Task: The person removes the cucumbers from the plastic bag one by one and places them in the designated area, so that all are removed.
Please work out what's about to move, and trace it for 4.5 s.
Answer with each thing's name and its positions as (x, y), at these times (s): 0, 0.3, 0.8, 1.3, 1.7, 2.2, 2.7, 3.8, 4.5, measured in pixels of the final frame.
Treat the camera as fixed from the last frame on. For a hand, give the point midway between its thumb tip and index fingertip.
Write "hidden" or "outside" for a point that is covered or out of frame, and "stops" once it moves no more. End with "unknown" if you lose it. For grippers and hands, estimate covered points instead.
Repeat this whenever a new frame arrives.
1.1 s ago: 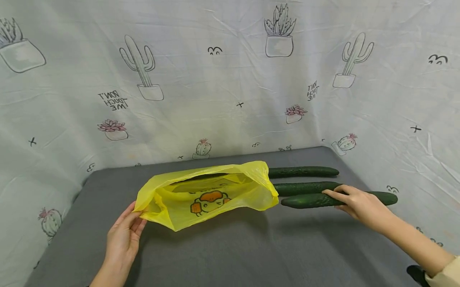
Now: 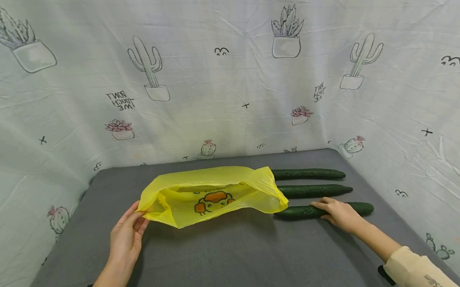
right hand: (315, 213) (314, 213) (310, 211) (305, 193) (304, 200) (269, 220) (224, 223) (203, 196) (210, 171)

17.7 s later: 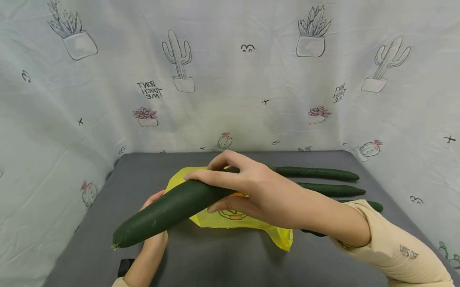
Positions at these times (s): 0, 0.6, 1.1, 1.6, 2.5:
green cucumber: (185, 201) (286, 177) (367, 198) (359, 217) (344, 228)
right hand: (197, 199) (273, 183) (351, 201) (338, 216) (318, 230)

